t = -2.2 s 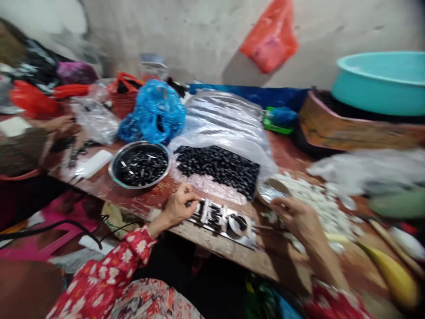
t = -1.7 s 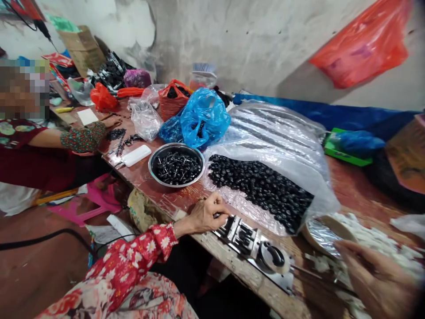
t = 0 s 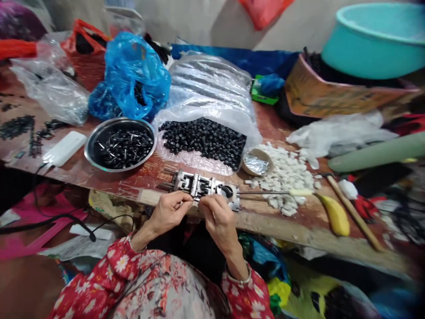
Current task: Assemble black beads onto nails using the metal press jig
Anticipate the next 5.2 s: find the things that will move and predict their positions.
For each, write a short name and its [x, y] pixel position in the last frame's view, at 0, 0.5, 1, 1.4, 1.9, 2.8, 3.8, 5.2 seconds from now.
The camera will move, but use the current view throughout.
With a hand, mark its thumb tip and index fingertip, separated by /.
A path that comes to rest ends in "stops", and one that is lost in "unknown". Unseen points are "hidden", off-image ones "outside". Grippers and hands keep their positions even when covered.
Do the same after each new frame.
metal press lever with pale yellow grip: [276, 192] [276, 192] [276, 192] [276, 192] [287, 190] [261, 235] [234, 246] [257, 242]
left hand: [190, 201]/[193, 205] [188, 191]/[191, 191] [189, 185]/[193, 187] [189, 186]/[194, 188] [190, 179]/[194, 180] [184, 188]/[184, 170] [191, 197]/[187, 171] [199, 187]/[198, 187]
right hand: [205, 202]/[199, 206] [216, 191]/[211, 194] [260, 166]/[256, 164] [255, 175]/[251, 176] [254, 187]/[252, 187] [262, 247]/[253, 233] [231, 256]/[221, 262] [256, 248]/[246, 255]

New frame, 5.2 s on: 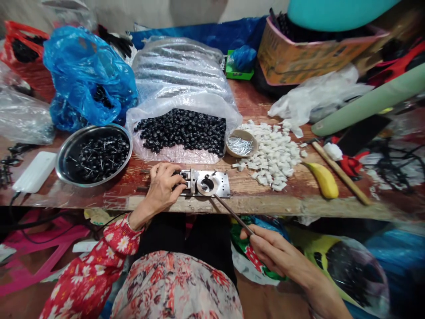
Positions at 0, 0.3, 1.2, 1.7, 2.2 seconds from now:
metal press lever with pale yellow grip: [246, 228] [240, 232] [221, 239] hidden hidden
left hand: [184, 184]/[184, 184] [178, 184]/[177, 175] [178, 195]/[172, 169] [178, 196]/[171, 168] [173, 188]/[171, 170]
right hand: [248, 233]/[241, 240] [241, 236]/[235, 244] [219, 247]/[212, 255] unknown

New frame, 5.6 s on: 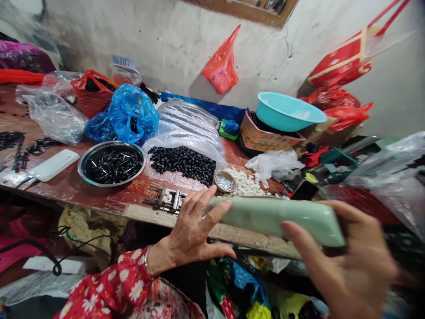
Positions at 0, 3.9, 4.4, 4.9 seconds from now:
pale green thermos cup lid: [316, 222] [174, 243] [176, 245] [180, 244]
right hand: [282, 220]/[319, 204] [172, 268]/[173, 233] [174, 267]/[176, 234] [180, 268]/[180, 233]

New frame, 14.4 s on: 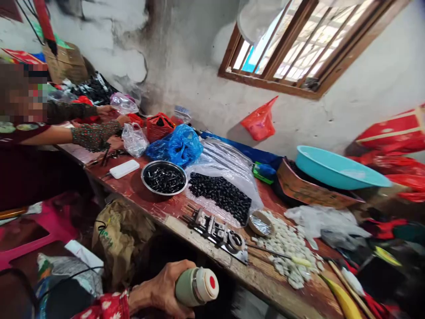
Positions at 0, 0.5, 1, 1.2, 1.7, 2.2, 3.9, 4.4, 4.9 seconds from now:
pale green thermos bottle: [193, 287] [186, 282] [187, 284] [184, 277] [184, 279] [186, 280] [185, 294] [186, 290] [190, 289]
pale green thermos cup lid: hidden hidden hidden [213, 305] [212, 306] outside hidden hidden hidden
left hand: outside/[195, 281] outside/[191, 276] [187, 313]/[191, 274] [184, 309]/[190, 268] [186, 310]/[190, 271] [189, 313]/[191, 270] outside/[194, 282] outside/[193, 279] outside/[198, 280]

